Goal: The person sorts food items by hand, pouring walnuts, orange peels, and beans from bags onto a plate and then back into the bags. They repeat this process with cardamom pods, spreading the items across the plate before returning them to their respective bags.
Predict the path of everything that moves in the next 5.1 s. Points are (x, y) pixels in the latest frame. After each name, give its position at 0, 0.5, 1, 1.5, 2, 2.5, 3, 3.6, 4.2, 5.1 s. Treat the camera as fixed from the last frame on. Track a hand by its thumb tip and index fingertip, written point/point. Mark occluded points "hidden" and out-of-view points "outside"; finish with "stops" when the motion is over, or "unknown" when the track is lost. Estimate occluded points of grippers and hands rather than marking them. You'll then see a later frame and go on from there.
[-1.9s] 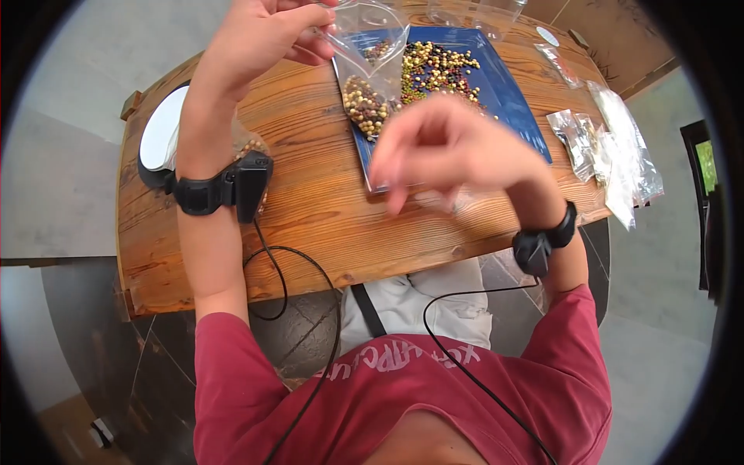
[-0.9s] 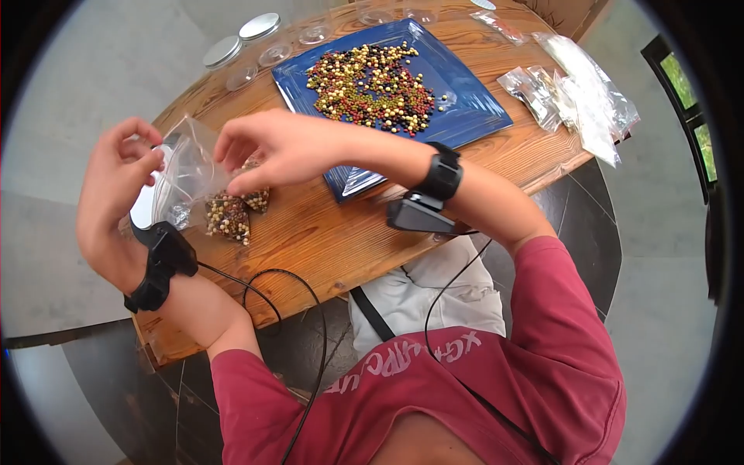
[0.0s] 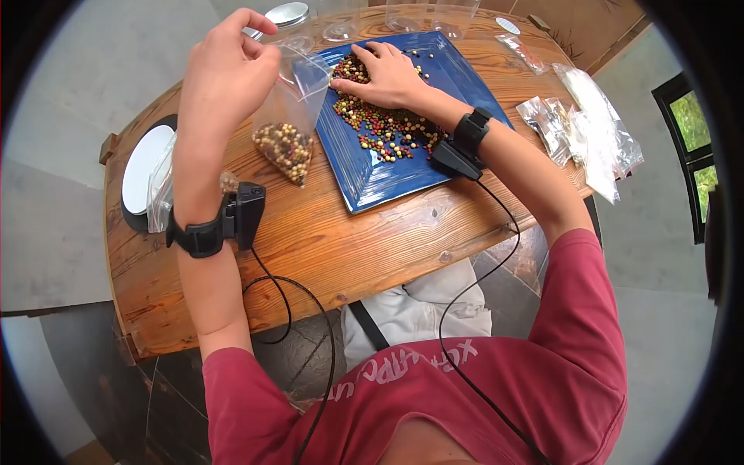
clear zip bag of mixed beans: (288, 116) (313, 121) (323, 117) (332, 124) (326, 127) (315, 129) (295, 121) (230, 179) (264, 193) (264, 193)
pile of mixed colorful beans: (384, 110) (392, 121) (398, 119) (409, 120) stops
left hand: (269, 49)/(269, 34) (319, 52)/(319, 40) (342, 55)/(334, 42) (359, 67)/(346, 53) (351, 62)/(332, 40) (335, 64)/(326, 41) (262, 67)/(267, 50) (174, 129)/(153, 109) (236, 125)/(249, 79) (436, 182)/(467, 56)
right hand: (337, 87)/(357, 45) (343, 86)/(343, 69) (364, 82)/(363, 82) (373, 26)/(362, 40) (359, 33)/(348, 50) (338, 74)/(328, 88) (311, 88)/(338, 84) (197, 110)/(223, 131) (563, 57)/(560, 56) (604, 104)/(581, 91)

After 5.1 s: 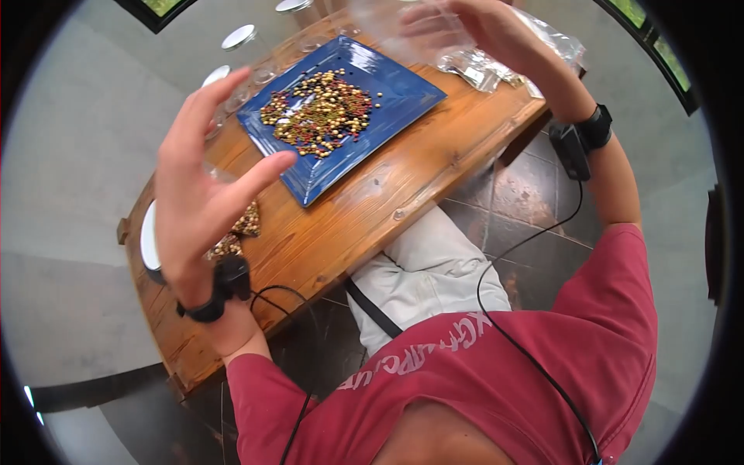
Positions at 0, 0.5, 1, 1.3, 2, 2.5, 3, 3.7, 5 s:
clear zip bag: (401, 28) (248, 136) (293, 135) (284, 126) (231, 149) (217, 148) (218, 151) (215, 153) (236, 147)
pile of mixed colorful beans: (319, 113) (319, 113) (319, 113) (319, 113) (319, 113) (316, 119) (313, 122) (321, 124) (308, 138)
left hand: (275, 146)/(245, 74) (215, 152)/(190, 143) (332, 149)/(265, 75) (315, 102)/(285, 56) (246, 119)/(225, 88) (225, 106)/(198, 78) (224, 106)/(203, 79) (219, 109)/(191, 76) (247, 103)/(216, 68)
right hand: (441, 8)/(416, 14) (297, 101)/(288, 85) (287, 105)/(274, 80) (294, 79)/(278, 57) (256, 89)/(259, 88) (265, 142)/(261, 117) (266, 129)/(266, 98) (304, 97)/(300, 68) (289, 142)/(285, 134)

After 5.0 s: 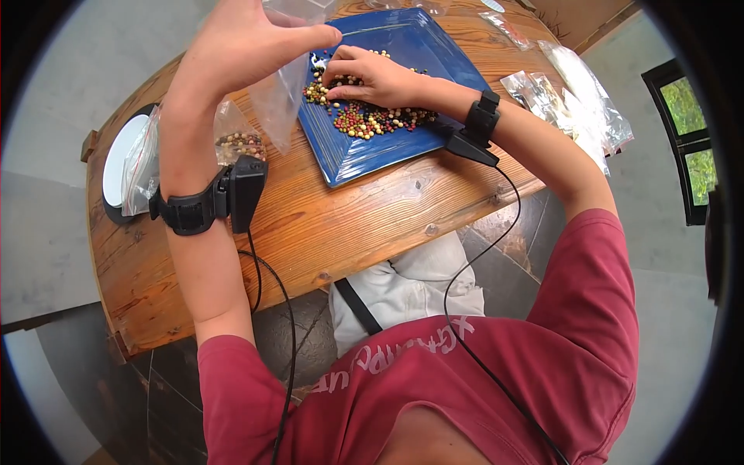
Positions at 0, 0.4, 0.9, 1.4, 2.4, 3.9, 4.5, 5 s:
clear zip bag: (282, 84) (300, 75) (326, 60) (341, 95) (331, 91) (320, 80) (280, 74) (312, 81)
pile of mixed colorful beans: (370, 107) (375, 100) (405, 102) (405, 102) (405, 102) (405, 102) (366, 98) (366, 102)
left hand: (333, 31)/outside (332, 51)/outside (351, 73)/outside (381, 68)/(351, 50) (355, 40)/(354, 30) (326, 39)/(331, 25) (267, 10)/outside (318, 20)/(321, 3)
right hand: (331, 98)/(327, 86) (325, 93)/(326, 82) (370, 2)/(373, 27) (378, 4)/(370, 20) outside/(377, 10) (357, 56)/(371, 52) (375, 116)/(391, 48) (340, 130)/(337, 74)

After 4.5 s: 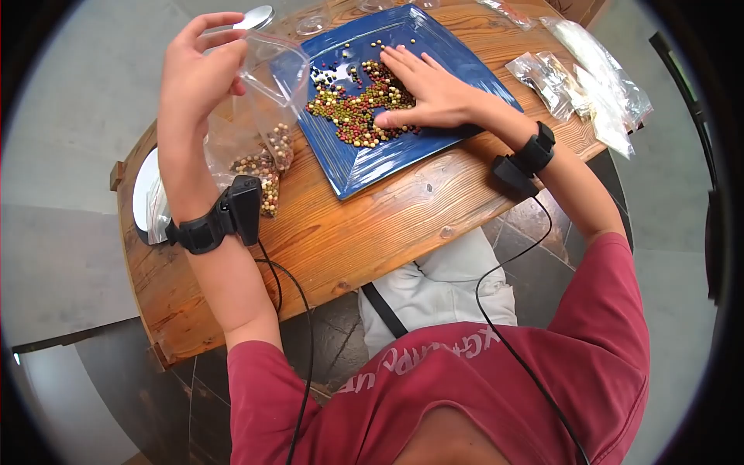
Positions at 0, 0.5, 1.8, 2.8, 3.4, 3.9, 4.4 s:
clear zip bag: (273, 99) (304, 101) (343, 103) (339, 114) (323, 118) (305, 100) (289, 91)
pile of mixed colorful beans: (363, 107) (358, 113) (377, 115) (377, 115) (377, 115) (377, 115) (348, 118)
left hand: (244, 43)/(240, 20) (295, 41)/(296, 23) (343, 65)/(331, 64) (352, 52)/(333, 42) (334, 50)/(322, 38) (278, 35)/(281, 28) (238, 29)/(243, 21)
right hand: (379, 122)/(385, 51) (346, 141)/(335, 86) (377, 11)/(381, 32) (364, 13)/(354, 27) (350, 64)/(331, 69) (386, 55)/(398, 30) (344, 90)/(355, 42)

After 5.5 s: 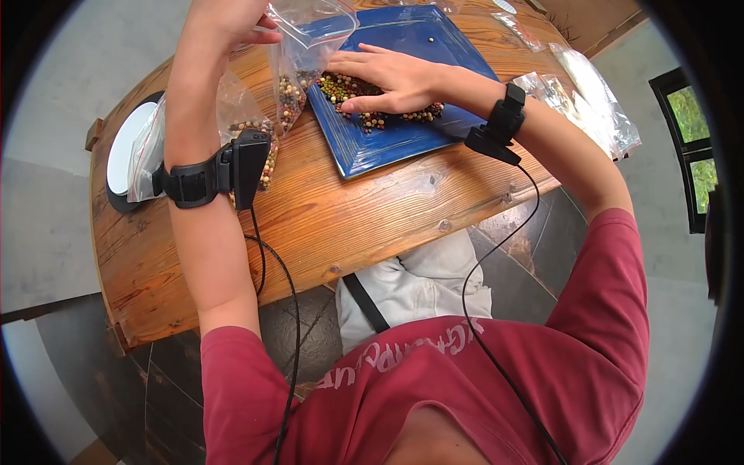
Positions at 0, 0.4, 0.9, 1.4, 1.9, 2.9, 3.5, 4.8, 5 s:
clear zip bag: (302, 58) (303, 56) (301, 52) (301, 60) (303, 57) (308, 65) (320, 68) (337, 86) (338, 87)
pile of mixed colorful beans: (367, 98) (375, 95) (385, 92) (378, 106) (384, 97) (372, 102) (383, 102) (392, 103) (392, 103)
left hand: outside outside outside outside outside outside (300, 2)/outside (365, 30)/(359, 12) (368, 29)/(359, 12)
right hand: (345, 106)/(327, 62) (355, 132)/(329, 82) (344, 56)/(360, 16) (332, 99)/(320, 61) (402, 104)/(387, 44) (345, 118)/(340, 81) (345, 101)/(357, 91) outside/(385, 5) outside/(381, 7)

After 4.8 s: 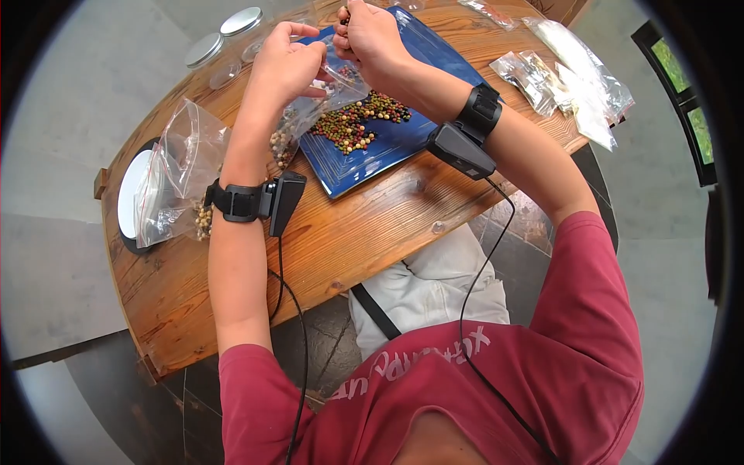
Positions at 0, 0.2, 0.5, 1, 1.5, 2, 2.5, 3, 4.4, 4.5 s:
clear zip bag: (309, 110) (310, 111) (309, 110) (302, 113) (295, 106) (279, 90) (274, 85) (271, 88) (282, 93) (283, 93)
pile of mixed colorful beans: (353, 121) (353, 121) (353, 121) (353, 121) (353, 121) (353, 109) (350, 113) (344, 118) (336, 119) (337, 119)
left hand: (322, 52)/(315, 34) (324, 50)/(316, 34) (327, 46)/(314, 32) (317, 43)/(306, 31) (278, 36)/(279, 26) (228, 30)/(230, 18) (216, 35)/(217, 21) (215, 38)/(218, 22) (238, 36)/(241, 24) (241, 38)/(244, 27)
right hand: (350, 2)/(338, 21) (347, 5)/(335, 24) (340, 12)/(330, 30) (315, 43)/(308, 64) (316, 14)/(300, 37) (379, 87)/(401, 42) (323, 82)/(327, 42) (323, 116)/(295, 82) (332, 140)/(321, 112) (331, 135)/(325, 113)

